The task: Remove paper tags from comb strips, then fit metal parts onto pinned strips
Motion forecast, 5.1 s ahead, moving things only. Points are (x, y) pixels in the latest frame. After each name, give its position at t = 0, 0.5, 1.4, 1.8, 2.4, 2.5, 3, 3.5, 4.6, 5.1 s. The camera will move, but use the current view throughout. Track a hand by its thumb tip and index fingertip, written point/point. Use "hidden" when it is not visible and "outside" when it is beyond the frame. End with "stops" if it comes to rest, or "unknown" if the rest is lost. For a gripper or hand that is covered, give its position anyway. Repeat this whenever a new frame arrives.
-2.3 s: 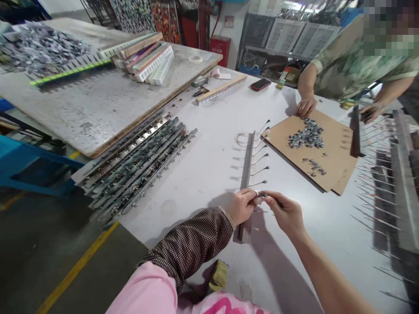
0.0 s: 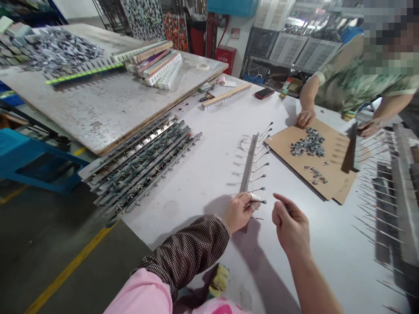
grey pinned metal strip: (248, 174) (247, 173) (249, 167) (249, 166) (250, 168) (249, 167) (249, 167) (250, 168) (259, 127) (258, 130)
handful of small metal parts: (277, 208) (274, 210) (287, 228) (276, 226) (274, 223) (274, 222) (267, 220) hidden hidden hidden
left hand: (258, 203)/(260, 202) (259, 203)/(259, 204) (259, 213)/(260, 204) (258, 209)/(262, 206) (258, 210)/(261, 206) (257, 209)/(261, 206) (257, 209)/(259, 208) (255, 208)/(257, 211) (237, 157)/(233, 150) (270, 185)/(264, 173)
right hand: (276, 201)/(276, 194) (262, 204)/(260, 203) (287, 215)/(278, 206) (274, 213)/(269, 210) (268, 206)/(267, 212) (268, 206)/(267, 211) (264, 203)/(263, 208) (262, 210)/(259, 206) unknown

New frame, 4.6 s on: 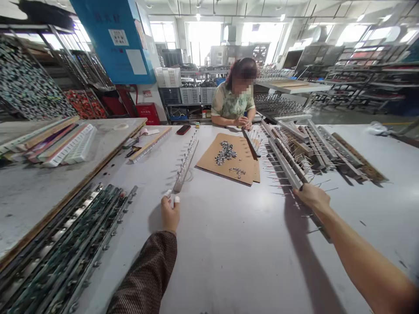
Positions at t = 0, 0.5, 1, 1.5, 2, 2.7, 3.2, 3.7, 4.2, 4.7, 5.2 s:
grey pinned metal strip: hidden (296, 197) (258, 237) (231, 246) (238, 266) (233, 258) (229, 252) stops
handful of small metal parts: hidden hidden hidden hidden hidden (233, 202) (219, 192) (218, 191) (225, 191) (232, 191) (237, 191)
left hand: (176, 198)/(172, 193) (203, 210)/(199, 201) (195, 247)/(195, 243) outside/(225, 304) (219, 233)/(220, 226) (216, 192)/(217, 186) (215, 191)/(217, 185) (216, 191)/(218, 185) (216, 190)/(218, 185) (216, 191)/(219, 188) (210, 191)/(211, 184)

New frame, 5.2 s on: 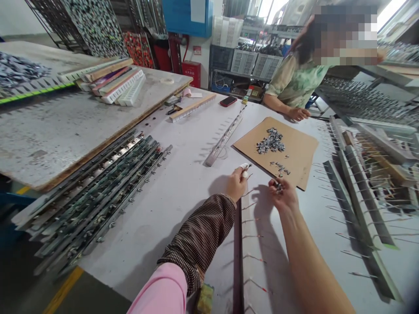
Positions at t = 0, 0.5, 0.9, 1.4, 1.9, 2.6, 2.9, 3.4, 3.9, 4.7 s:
grey pinned metal strip: (246, 240) (246, 237) (246, 234) (245, 233) stops
handful of small metal parts: (278, 187) (264, 180) (261, 175) (260, 175) (253, 176) (251, 174) (253, 177) (255, 181) (260, 180) (256, 175)
left hand: (246, 174)/(249, 167) (247, 175)/(251, 170) (246, 177)/(249, 171) (247, 176)/(250, 173) (246, 176)/(250, 174) (247, 176)/(250, 178) (246, 177)/(250, 178) (247, 177)/(250, 174) stops
right hand: (274, 174)/(276, 182) (260, 171)/(261, 170) (261, 167)/(259, 167) (259, 163)/(256, 164) (253, 165)/(256, 168) (249, 166)/(256, 168) (247, 172)/(254, 171) (256, 171)/(257, 171) (258, 171)/(260, 171) (254, 167)/(256, 165)

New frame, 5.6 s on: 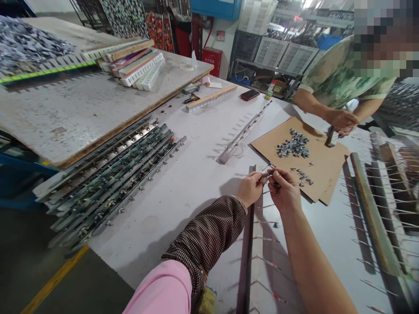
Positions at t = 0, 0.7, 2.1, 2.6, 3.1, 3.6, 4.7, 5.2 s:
grey pinned metal strip: (255, 237) (255, 235) (255, 232) (254, 232) (255, 230) (253, 225) stops
handful of small metal parts: (276, 183) hidden (279, 185) (281, 189) (283, 192) (285, 196) hidden hidden
left hand: (263, 179)/(267, 181) (264, 177)/(267, 175) (271, 188)/(273, 188) (268, 188)/(268, 193) (270, 188)/(271, 190) (261, 178)/(262, 172) (267, 191)/(270, 187) (268, 192)/(271, 188)
right hand: (274, 172)/(274, 170) (281, 172)/(281, 169) (280, 184)/(277, 183) (272, 186)/(273, 188) (274, 185)/(272, 185) (285, 197)/(286, 191) (273, 181)/(277, 189) (274, 180)/(282, 191)

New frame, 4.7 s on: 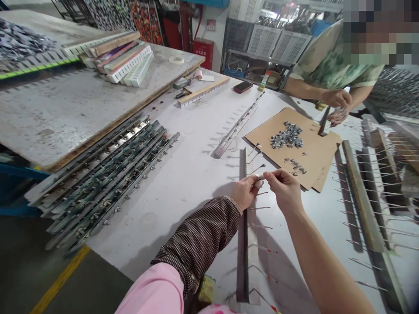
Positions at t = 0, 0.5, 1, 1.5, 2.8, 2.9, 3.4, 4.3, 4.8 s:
grey pinned metal strip: (247, 215) (248, 216) (247, 215) (247, 215) (247, 210) stops
left hand: (261, 183)/(264, 179) (262, 183)/(265, 180) (260, 183)/(262, 183) (259, 181)/(261, 181) (262, 188)/(262, 187) (261, 188)/(261, 188) (261, 188)/(262, 188) (258, 188)/(260, 190) (258, 184)/(260, 183)
right hand: (266, 172)/(270, 180) (266, 171)/(274, 181) (260, 175)/(264, 181) (261, 174)/(264, 178) (263, 184)/(265, 182) (262, 184)/(264, 182) (263, 184)/(264, 183) (261, 184)/(261, 184) (267, 180)/(266, 178)

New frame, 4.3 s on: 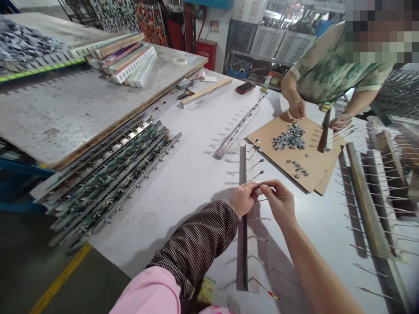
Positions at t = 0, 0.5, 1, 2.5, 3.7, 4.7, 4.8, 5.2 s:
grey pinned metal strip: (247, 211) (247, 208) (247, 202) (247, 210) (244, 207) (238, 192) stops
small cluster of metal parts: (298, 168) (298, 168) (296, 160) (285, 205) (278, 201) (256, 183) (259, 185) (275, 209)
left hand: (260, 189)/(261, 192) (260, 186)/(262, 185) (258, 180)/(261, 178) (252, 192)/(254, 185) (258, 197)/(257, 199) (248, 196)/(250, 190) (251, 202)/(255, 195) (254, 205)/(259, 198)
right hand: (262, 185)/(263, 186) (269, 182)/(267, 180) (285, 158)/(287, 158) (283, 192)/(277, 190) (262, 196)/(262, 193) (249, 182)/(252, 182) (251, 185)/(254, 185) (272, 195)/(270, 200)

